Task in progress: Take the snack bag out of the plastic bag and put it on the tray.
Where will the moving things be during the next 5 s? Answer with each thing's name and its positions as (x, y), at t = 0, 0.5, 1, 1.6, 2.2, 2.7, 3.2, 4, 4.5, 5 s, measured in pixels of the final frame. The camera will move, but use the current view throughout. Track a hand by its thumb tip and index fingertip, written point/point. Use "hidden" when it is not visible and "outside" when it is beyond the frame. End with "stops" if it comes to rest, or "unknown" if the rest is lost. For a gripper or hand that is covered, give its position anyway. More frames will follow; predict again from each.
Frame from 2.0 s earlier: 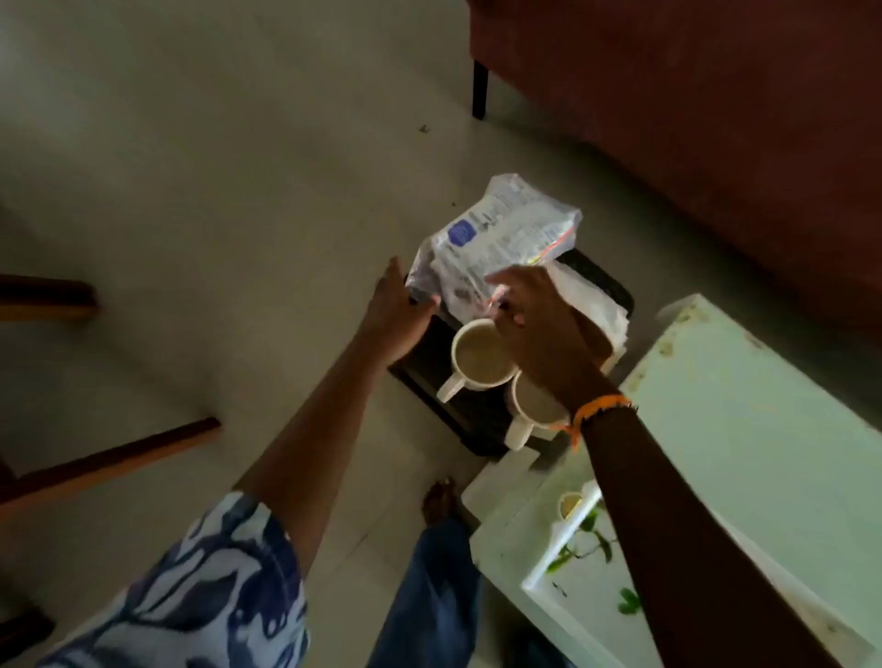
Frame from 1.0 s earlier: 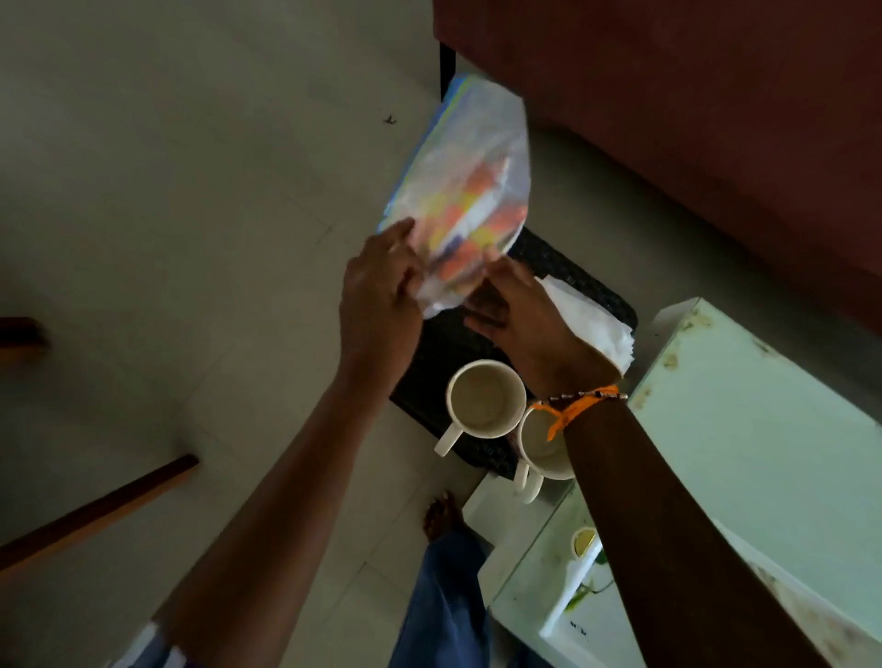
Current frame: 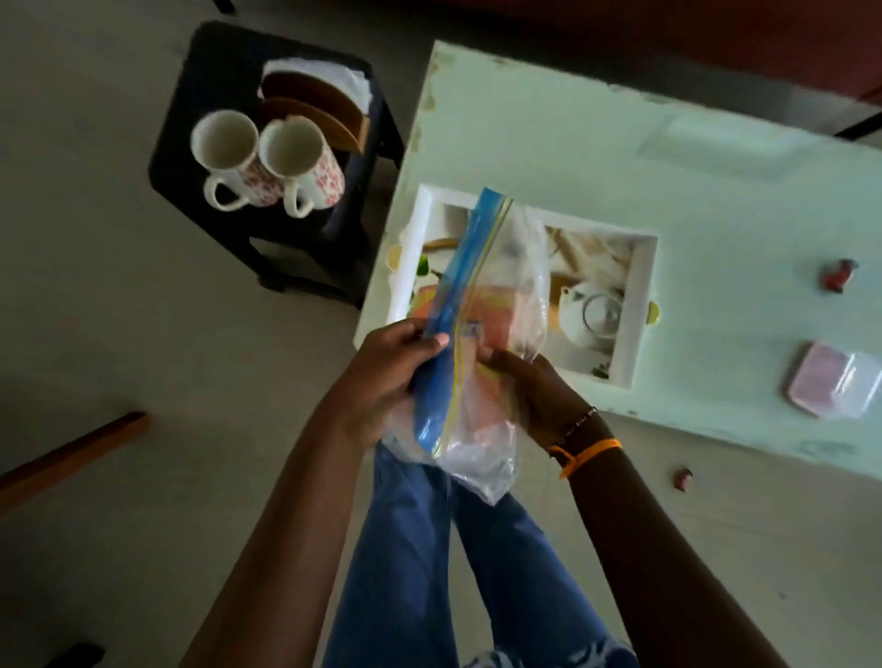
clear zip bag with blue seal: (471, 344) (504, 361) (551, 379) (543, 382) (487, 363) (538, 336) (546, 344) (507, 378) (504, 383) (521, 331)
orange Kurkure snack packet: hidden hidden hidden hidden (479, 364) (675, 322) (619, 341) stops
left hand: (444, 343)/(455, 337) (537, 385)/(533, 382) (573, 363)/(580, 370) (492, 404)/(489, 435) (499, 376)/(502, 402) (547, 361)/(532, 377) (551, 370)/(533, 384) (481, 407)/(490, 429) (468, 418)/(467, 433) (536, 371)/(542, 378)
right hand: (476, 357)/(463, 337) (531, 351)/(491, 367) (573, 392)/(565, 372) (476, 377)/(480, 348) (469, 350)/(476, 318) (684, 355)/(703, 326) (622, 379)/(642, 379) (557, 339)/(546, 335) unknown

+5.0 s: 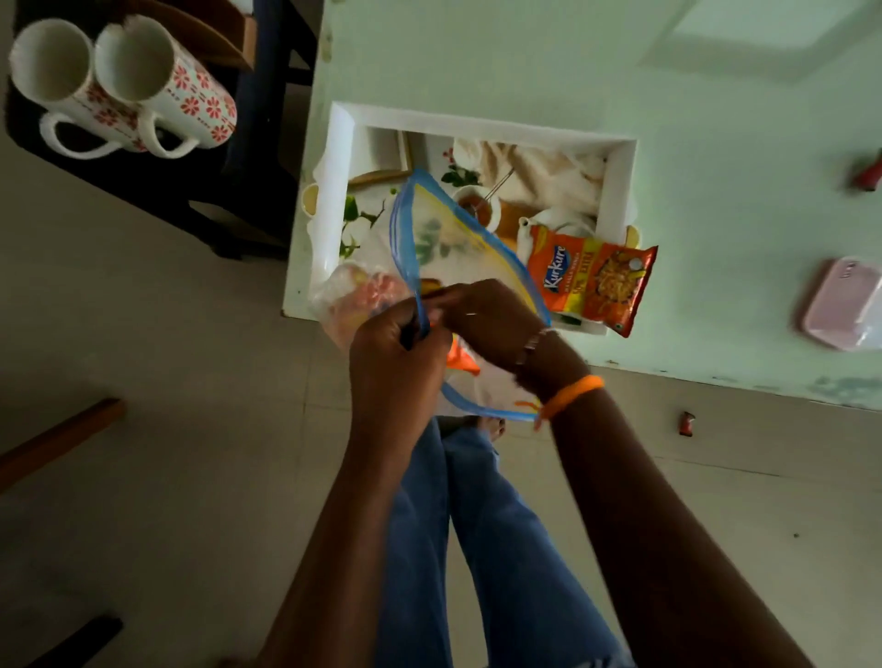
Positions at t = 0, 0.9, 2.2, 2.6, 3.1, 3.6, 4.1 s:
clear zip bag with blue seal: (427, 275) (466, 259) (354, 368) (383, 295) (385, 284) (371, 313) (320, 332)
orange Kurkure snack packet: (455, 347) (610, 191) stops
orange Kurkure snack packet: hidden hidden (336, 354) (495, 143) (492, 130) stops
orange Kurkure snack packet: hidden hidden hidden (392, 337) (395, 320) (361, 328) (314, 352)
left hand: (451, 327)/(459, 335) (473, 281)/(462, 293) (313, 390)/(313, 402) (358, 302)/(340, 320) (364, 299)/(335, 310) (338, 348)/(324, 364) (309, 406)/(284, 430)
right hand: (436, 310)/(420, 307) (634, 246)/(623, 212) (346, 373)/(320, 342) (537, 176)/(531, 116) (541, 132)/(521, 102) (377, 340)/(356, 321) (331, 358)/(313, 345)

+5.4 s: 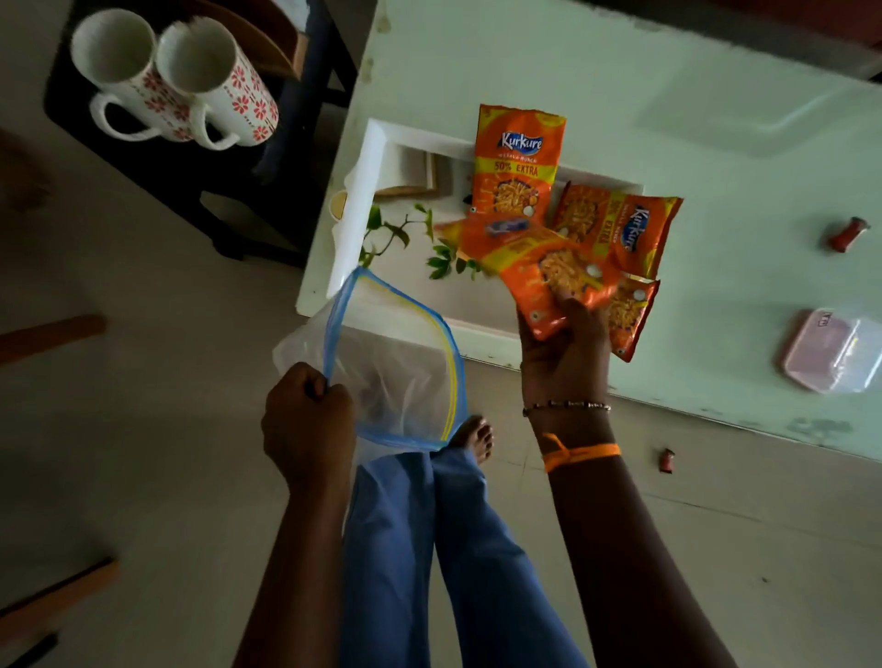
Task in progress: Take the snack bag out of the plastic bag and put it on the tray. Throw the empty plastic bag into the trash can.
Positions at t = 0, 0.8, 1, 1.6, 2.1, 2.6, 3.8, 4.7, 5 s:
clear zip bag with blue seal: (379, 365) (382, 366) (394, 347) (440, 322) (459, 333) (467, 356) (570, 387) outside outside
orange Kurkure snack packet: (531, 269) (483, 297) stops
left hand: (325, 397)/(325, 403) (339, 387)/(323, 397) (341, 372)/(330, 386) (362, 343)/(353, 335) (365, 338)/(363, 300) (372, 327)/(370, 316) (523, 325)/(529, 313) outside outside
right hand: (549, 291)/(568, 263) (463, 351)/(458, 342) (453, 443)/(461, 399) (497, 327)/(510, 329) (531, 334)/(584, 305) (538, 358)/(555, 348) (650, 351)/(629, 359) outside outside

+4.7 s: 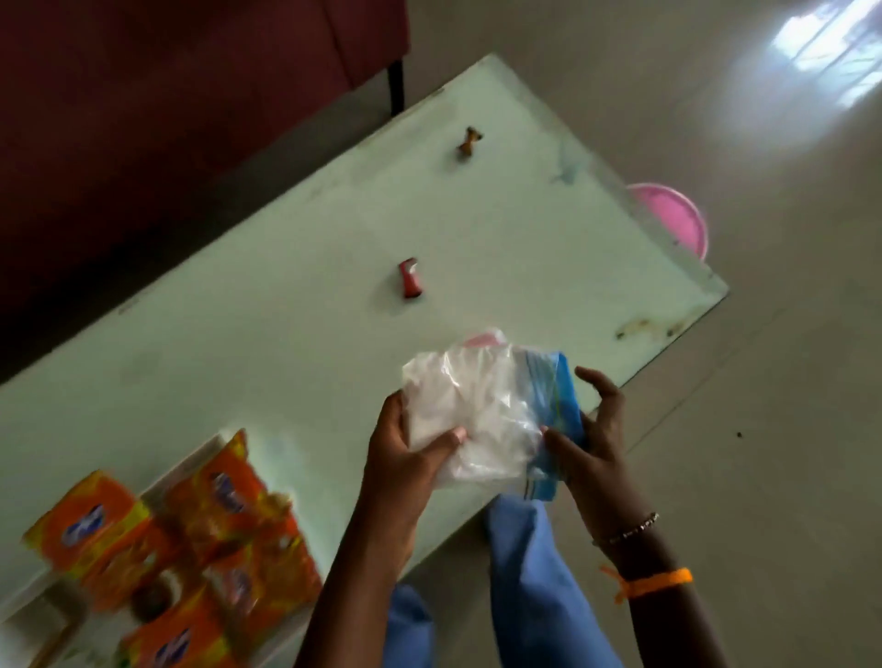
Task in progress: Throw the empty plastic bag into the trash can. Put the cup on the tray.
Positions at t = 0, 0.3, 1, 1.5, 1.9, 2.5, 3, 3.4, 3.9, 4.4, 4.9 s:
clear zip bag with blue seal: (489, 417) (755, 187) (656, 217) (656, 217) hidden hidden hidden hidden hidden hidden hidden
left hand: (469, 425)/(434, 380) (627, 252)/(629, 227) (628, 229)/(650, 216) (524, 258)/(545, 239) (250, 511)/(260, 491) outside outside outside outside outside outside
right hand: (538, 432)/(570, 374) (757, 250)/(775, 222) (688, 230)/(672, 217) (553, 246)/(534, 239) (285, 470)/(257, 487) outside outside outside outside outside outside

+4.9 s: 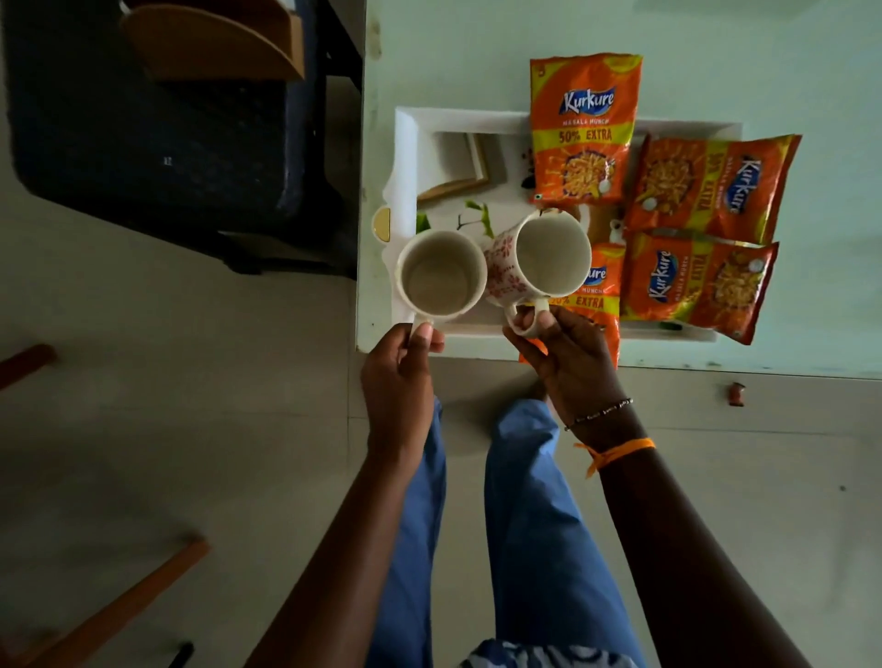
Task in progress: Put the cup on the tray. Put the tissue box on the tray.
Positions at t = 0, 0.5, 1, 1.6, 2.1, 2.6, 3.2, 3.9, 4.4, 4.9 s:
chipped white mug with red flowers: (542, 259) (536, 280) stops
brown wooden tissue holder: (214, 39) (214, 39) (214, 39) (214, 33) (423, 131) (471, 195) (480, 213) (471, 227) stops
folded white tissues: outside outside outside outside outside outside outside outside outside (449, 160)
left hand: (422, 322)/(443, 342) (440, 334)/(451, 339) (411, 319)/(412, 313) (199, 190)/(204, 164) (275, 220)/(285, 201) (401, 204)/(411, 196) (420, 207)/(435, 245) (262, 118)/(269, 105) (217, 125)/(233, 109) (376, 165)/(334, 131)
right hand: (535, 315)/(522, 319) (525, 338)/(521, 353) (533, 305)/(553, 310) (223, 35)/outside (431, 169)/(461, 103) (506, 219)/(520, 161) (516, 235)/(520, 183) (294, 61)/(308, 42) (284, 8)/(295, 5) (501, 173)/(508, 120)

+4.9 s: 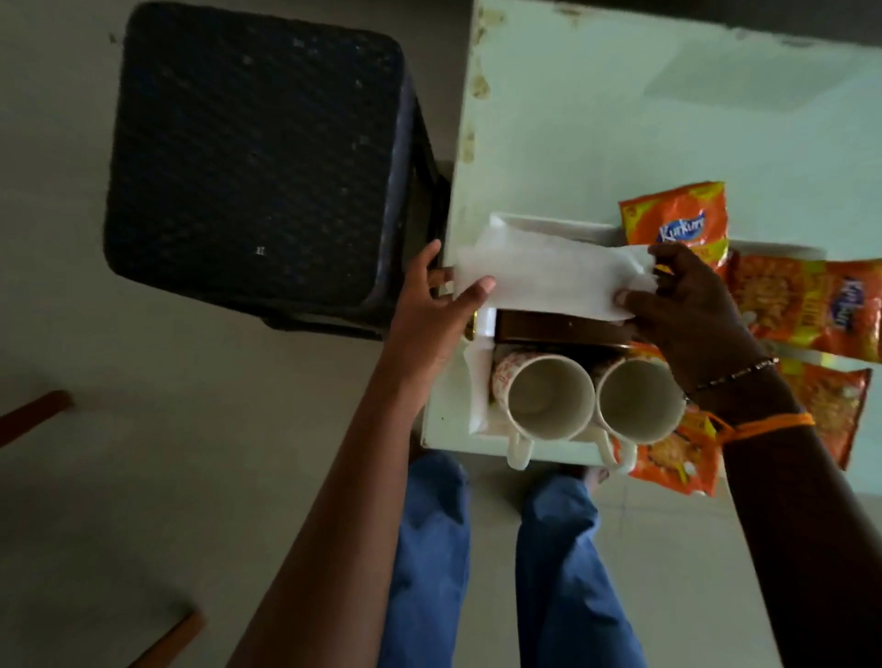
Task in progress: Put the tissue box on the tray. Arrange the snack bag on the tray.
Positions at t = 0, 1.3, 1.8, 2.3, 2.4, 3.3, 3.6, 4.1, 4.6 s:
orange Kurkure snack packet: (820, 402) (820, 402) (820, 402) (777, 399) (766, 400) (820, 400) (792, 390) stops
orange Kurkure snack packet: (809, 303) (809, 303) (814, 297) (821, 289) stops
orange Kurkure snack packet: (675, 448) (675, 448) (675, 448) (651, 406) (646, 404) (666, 411) (658, 410) stops
folded white tissues: (554, 275) (611, 326) (578, 321) stops
white printed serving tray: (655, 344) (655, 344) (655, 344) (655, 344) (655, 344) (655, 344) (655, 344) (650, 336) (734, 295)
left hand: (487, 280)/(437, 238) (573, 319)/(612, 285) (758, 455)/(799, 457) (706, 469)/(723, 396) (706, 461)/(721, 391) (730, 482)/(723, 461) (532, 486)/(546, 480) (500, 427)/(493, 405) (582, 413)/(569, 386)
right hand: (612, 297)/(634, 255) (659, 312)/(662, 272) unknown

